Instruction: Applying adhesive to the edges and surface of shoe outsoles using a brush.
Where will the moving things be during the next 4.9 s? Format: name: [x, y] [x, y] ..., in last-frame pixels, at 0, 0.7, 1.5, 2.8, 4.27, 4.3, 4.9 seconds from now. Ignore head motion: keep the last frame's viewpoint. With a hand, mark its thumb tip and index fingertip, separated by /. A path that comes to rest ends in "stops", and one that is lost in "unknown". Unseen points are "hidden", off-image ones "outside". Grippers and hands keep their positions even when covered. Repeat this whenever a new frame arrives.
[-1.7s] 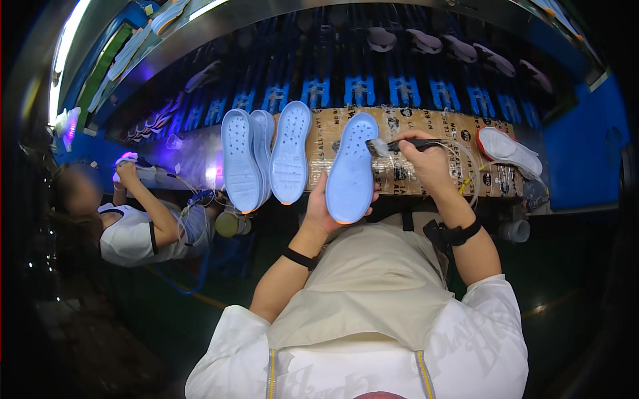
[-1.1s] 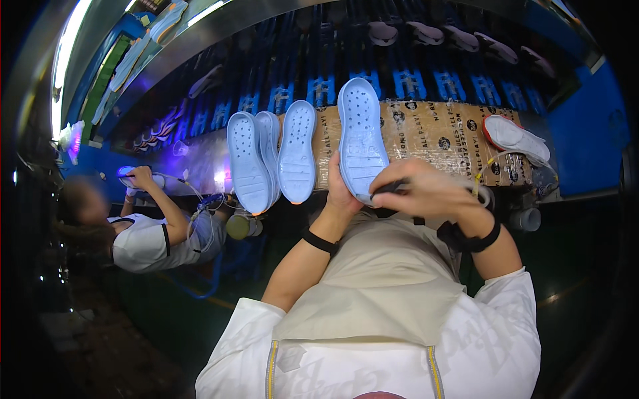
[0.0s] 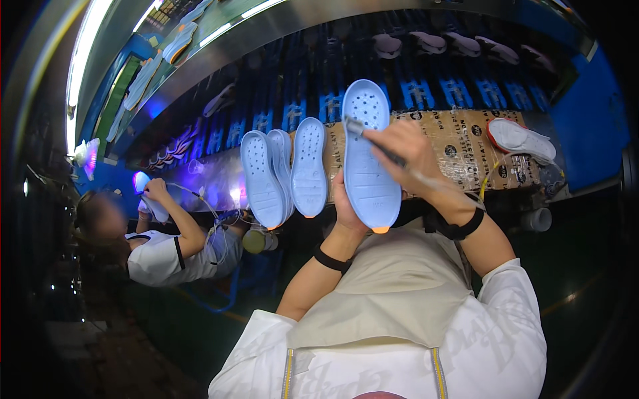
black-handled glue brush with tube: [377, 145] [380, 214] [393, 214] [394, 216] [456, 159] [455, 159] [448, 148]
light blue outsole with orange tip: [369, 158] [335, 132] [370, 114] [391, 137] [394, 143] stops
light blue outsole with orange tip: hidden hidden hidden hidden [186, 24] [188, 22] [217, 32]
left hand: [342, 167]/[379, 151] [306, 149]/[354, 126] [319, 117]/[365, 110] [342, 126]/[371, 127] [207, 34]/[199, 26] [205, 33]/[199, 26] [217, 36]/[185, 50]
right hand: [379, 144]/[376, 129] [376, 222]/[362, 209] [392, 223]/[373, 213] [390, 223]/[375, 211] [456, 165]/[453, 150] [455, 165]/[453, 150] [453, 150]/[448, 141]

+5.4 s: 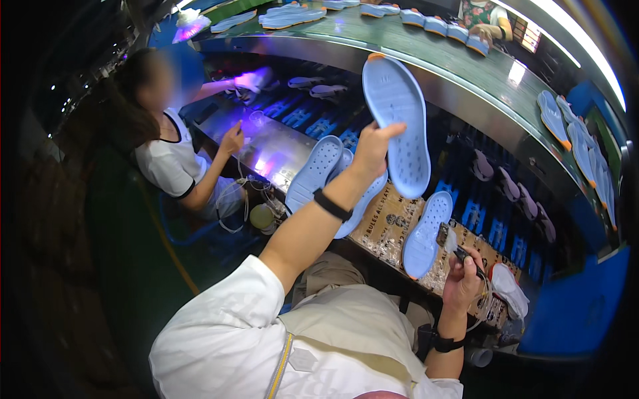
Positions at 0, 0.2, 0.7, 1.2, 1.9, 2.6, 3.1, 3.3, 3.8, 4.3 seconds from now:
black-handled glue brush with tube: [462, 254] [456, 247] [435, 212] [420, 261] [407, 256] [397, 254] [409, 254] [402, 277] [410, 259] [414, 246]
light blue outsole with orange tip: [398, 125] [395, 184] [402, 236] [395, 227] [388, 233] [380, 208] [384, 177] [400, 177] [434, 196] [431, 197]
left hand: [402, 126]/[406, 119] [395, 181]/[412, 171] [379, 200]/[410, 203] [377, 192]/[412, 201] [368, 195]/[400, 197] [362, 169]/[410, 185] [357, 132]/[420, 153] [369, 126]/[432, 156] [447, 143]/[463, 166] [453, 158]/[453, 173]
right hand: [469, 257]/[466, 246] [462, 251]/[459, 240] [435, 212]/[433, 205] [413, 269]/[411, 256] [397, 261]/[396, 244] [393, 264]/[394, 248] [403, 266]/[402, 248] [398, 279]/[393, 260] [401, 265]/[395, 248] [411, 257]/[401, 242]

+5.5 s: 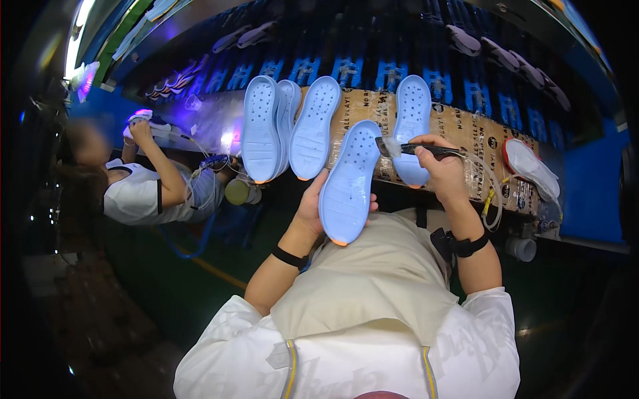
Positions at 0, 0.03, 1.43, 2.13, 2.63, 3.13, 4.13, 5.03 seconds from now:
black-handled glue brush with tube: [417, 150] [416, 149] [405, 109] [380, 139] [373, 196] [389, 215] [402, 191] [496, 195]
light blue outsole with orange tip: [350, 183] [352, 181] [370, 150] [361, 136] [334, 110] [334, 87] [406, 104] [426, 126]
left hand: [316, 164]/[365, 173] [319, 164]/[367, 172] [348, 146]/[395, 142] [335, 134]/[374, 123] [298, 112]/[362, 101] [280, 83]/[358, 70] [372, 75]/[409, 99] [399, 131]/[394, 131]
right hand: [416, 149]/[411, 144] [413, 149]/[409, 145] [386, 123]/[384, 102] [381, 150]/[377, 129] [370, 211]/[356, 193] [385, 225]/[371, 210] [400, 207]/[388, 190] [512, 208]/[495, 188]

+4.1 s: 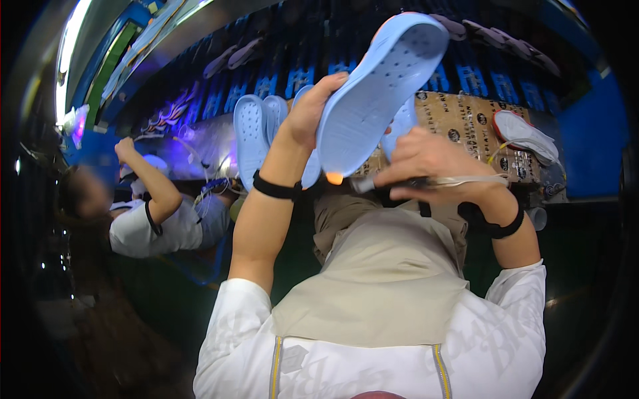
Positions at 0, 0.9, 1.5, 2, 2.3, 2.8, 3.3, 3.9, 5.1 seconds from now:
black-handled glue brush with tube: [394, 183] [492, 169] [514, 174] [490, 171] [451, 153] [439, 143] [445, 143] [402, 113] [366, 108]
light blue outsole with orange tip: [401, 122] [401, 122] [440, 104] [454, 107] stops
light blue outsole with orange tip: [377, 95] [408, 116] [449, 132] [474, 125] stops
light blue outsole with orange tip: hidden hidden [156, 9] [156, 9] [156, 9] [163, 9] [157, 27] [340, 135] [352, 142]
left hand: [345, 76]/[386, 92] [386, 127]/[382, 128] [448, 127]/[418, 102] [404, 47]/[414, 41] [180, 8]/[173, 1] [156, 25]/[157, 24] [174, 35]/[156, 46] [302, 118]/[339, 98] [307, 117]/[345, 97]
right hand: [396, 198]/[380, 184] [510, 179]/[490, 162] [531, 184]/[513, 167] [510, 184]/[491, 162] [456, 164]/[446, 145] [444, 149]/[436, 137] [446, 148]/[442, 135] [404, 115]/[394, 102] [361, 122]/[354, 102]

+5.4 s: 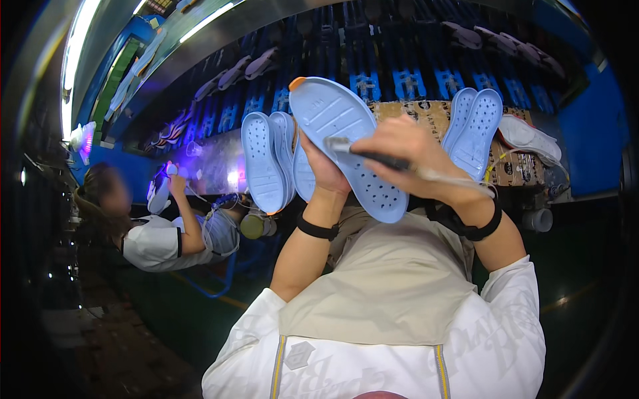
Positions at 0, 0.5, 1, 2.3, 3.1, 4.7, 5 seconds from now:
black-handled glue brush with tube: [371, 155] [377, 180] [391, 204] [415, 180] [421, 139] [393, 131] [385, 166]
light blue outsole with orange tip: [347, 150] [309, 131] [297, 109] [360, 107] [378, 169] [389, 139] [374, 123]
left hand: [294, 126]/[333, 98] [256, 117]/[316, 82] [238, 85]/[325, 49] [344, 43]/[378, 59] [354, 169]/[393, 164] [352, 142]/[393, 129] [340, 135]/[376, 115]
right hand: [370, 160]/[362, 141] [369, 198]/[353, 177] [395, 220]/[372, 205] [411, 185]/[390, 173] [411, 139]/[409, 135] [389, 146]/[381, 128] [384, 159]/[377, 146]

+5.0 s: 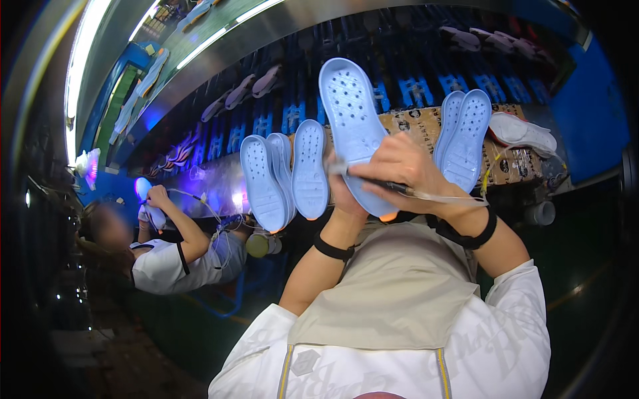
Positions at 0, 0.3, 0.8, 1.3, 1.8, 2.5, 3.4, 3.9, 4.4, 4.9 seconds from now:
black-handled glue brush with tube: [371, 179] [373, 182] [381, 179] [359, 132] [368, 199] [393, 189] [417, 200] [428, 216] [421, 207] [432, 199]
light blue outsole with orange tip: [357, 138] [350, 134] [326, 122] [345, 123] [322, 120] [332, 100] [372, 113] [410, 139] [398, 143] [398, 143]
light blue outsole with orange tip: [310, 170] [310, 170] [310, 170] [310, 170] [310, 170] [310, 170] [310, 170] [310, 170] [310, 170] [273, 167]
left hand: [330, 152]/[362, 130] [319, 149]/[353, 122] [298, 132]/[352, 105] [309, 136]/[340, 109] [293, 135]/[347, 105] [271, 103]/[354, 83] [337, 96]/[391, 103] [410, 140]/[406, 134] [336, 221]/[348, 233] [308, 189]/[325, 180]
right hand: [370, 172]/[362, 159] [372, 189]/[358, 173] [379, 199]/[367, 182] [357, 141]/[347, 122] [367, 216]/[349, 197] [391, 204]/[373, 186] [416, 219]/[406, 197] [424, 232]/[414, 204] [421, 222]/[412, 199] [425, 215]/[417, 194]

